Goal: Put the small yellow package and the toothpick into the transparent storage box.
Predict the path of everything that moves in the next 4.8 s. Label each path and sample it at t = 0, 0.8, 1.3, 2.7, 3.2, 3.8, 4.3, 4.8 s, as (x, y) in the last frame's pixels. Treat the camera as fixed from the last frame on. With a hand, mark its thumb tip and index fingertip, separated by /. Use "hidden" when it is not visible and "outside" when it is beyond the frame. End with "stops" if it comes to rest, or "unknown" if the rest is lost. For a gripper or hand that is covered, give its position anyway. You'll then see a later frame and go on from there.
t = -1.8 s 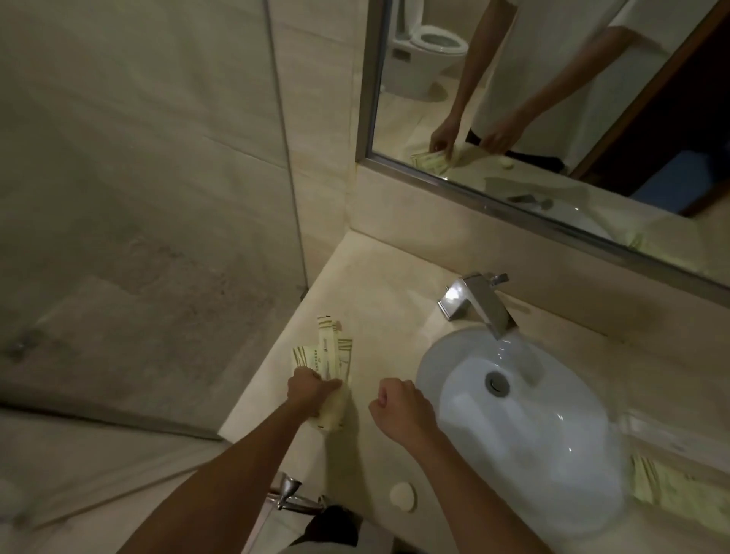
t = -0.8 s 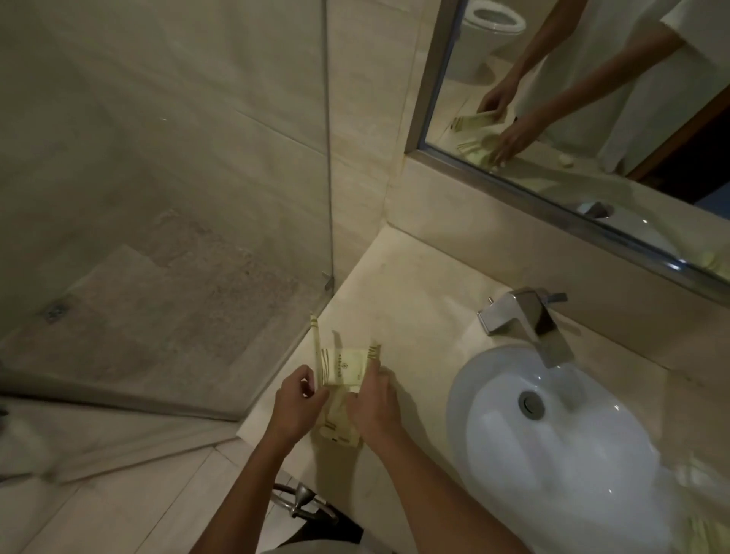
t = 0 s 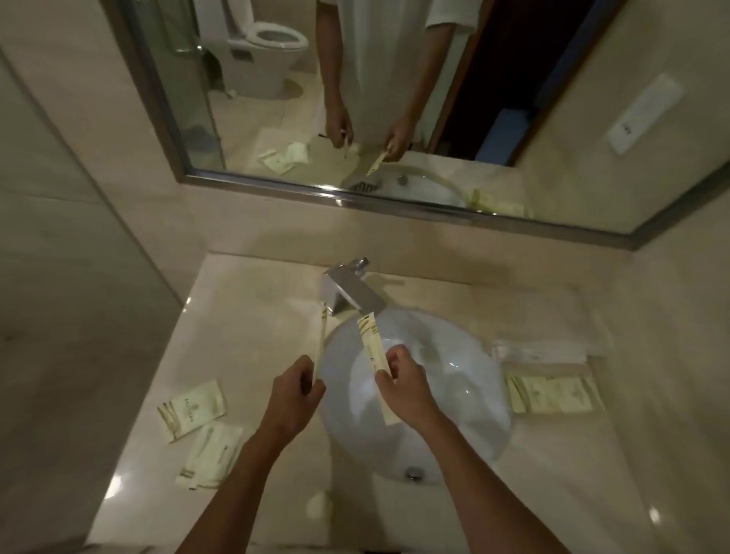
long narrow yellow packet: (319, 348) (464, 352) (461, 336) (559, 361) (554, 369) (552, 368) stops
long narrow yellow packet: (378, 366) (539, 373) hidden hidden hidden hidden hidden hidden
left hand: (319, 381)/(308, 387) (453, 384)/(458, 387) (452, 368)/(454, 370) (530, 368)/(533, 362) (524, 364)/(532, 360) (536, 371)/(527, 362) (543, 380)/(526, 367) (533, 394)/(518, 375)
right hand: (380, 370)/(384, 365) (574, 393)/(556, 377) (550, 371)/(538, 370) (590, 359)/(591, 366) (605, 376)/(601, 379) (590, 372)/(582, 368) (587, 381)/(581, 374) (575, 401)/(582, 383)

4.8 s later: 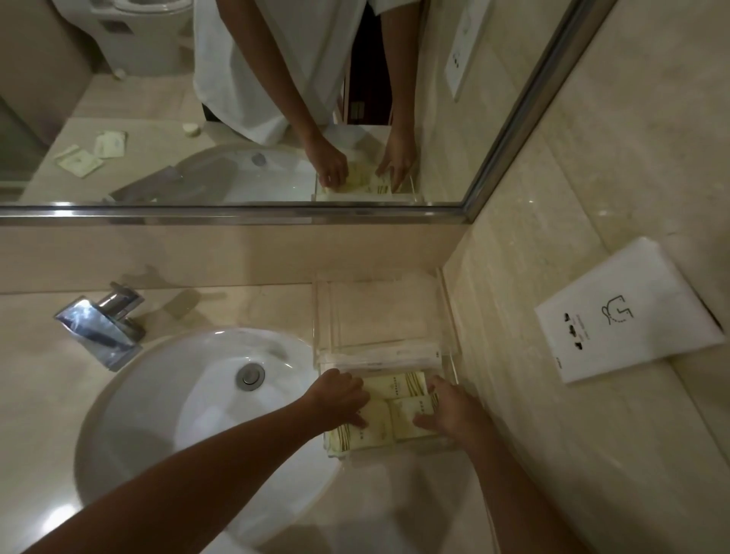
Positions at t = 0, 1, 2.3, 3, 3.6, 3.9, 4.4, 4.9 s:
long narrow yellow packet: (386, 386) (371, 388) stops
small yellow sachet with logo: outside outside outside outside (48, 432) (229, 416) (413, 410) (415, 410)
small pale yellow sachet: outside outside outside outside outside (76, 468) (262, 440) (330, 413)
left hand: (363, 418)/(354, 394) (318, 401)/(311, 397) outside outside outside (117, 450)/(94, 460) (272, 426)/(265, 425) (332, 402)/(328, 398)
right hand: (412, 421)/(426, 395) (393, 412)/(405, 394) outside outside (40, 448)/(37, 454) (229, 436)/(226, 427) (423, 433)/(414, 402) (420, 406)/(417, 386)

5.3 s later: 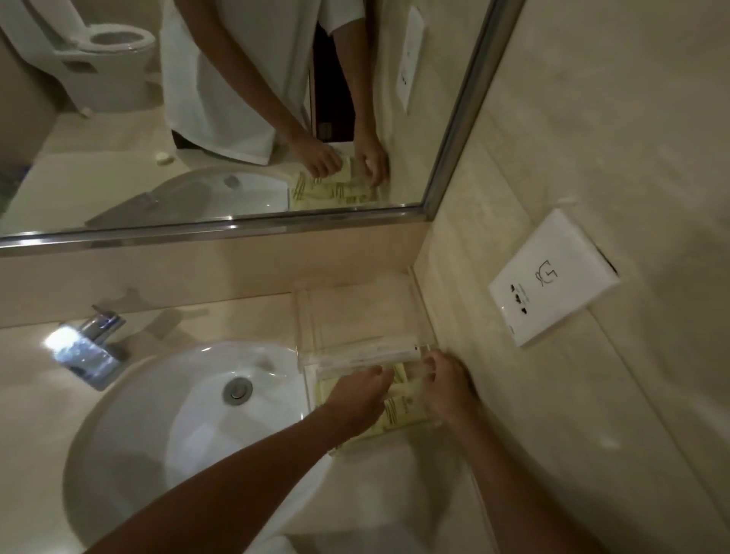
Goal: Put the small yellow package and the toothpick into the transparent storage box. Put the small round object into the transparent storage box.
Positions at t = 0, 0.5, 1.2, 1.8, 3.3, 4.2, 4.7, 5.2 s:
small pale yellow sachet: (391, 377) (415, 388) hidden hidden (418, 402) (418, 402) hidden hidden
small round white soap: hidden hidden hidden hidden outside (302, 478) (409, 377) (412, 367)
left hand: (376, 392)/(383, 381) (406, 421)/(416, 389) (396, 413)/(392, 380) (313, 392)/(312, 376) outside (208, 489)/(218, 479) (322, 424)/(318, 418) (355, 424)/(343, 399)
right hand: (428, 374)/(422, 360) (437, 369)/(428, 364) (423, 382)/(416, 359) (392, 386)/(382, 377) outside (296, 486)/(311, 453) (403, 387)/(410, 370) (408, 375)/(421, 350)

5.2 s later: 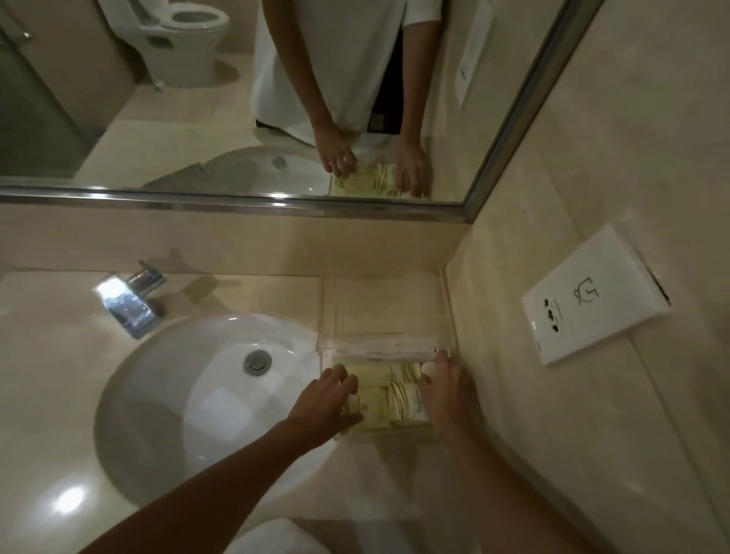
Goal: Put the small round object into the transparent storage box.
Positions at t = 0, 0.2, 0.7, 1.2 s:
left hand: (362, 415)/(353, 389) (360, 418)/(354, 389) (353, 424)/(354, 399) (363, 446)/(359, 411)
right hand: (422, 377)/(440, 354) (421, 376)/(433, 368) (400, 410)/(411, 393) (399, 405)/(403, 377)

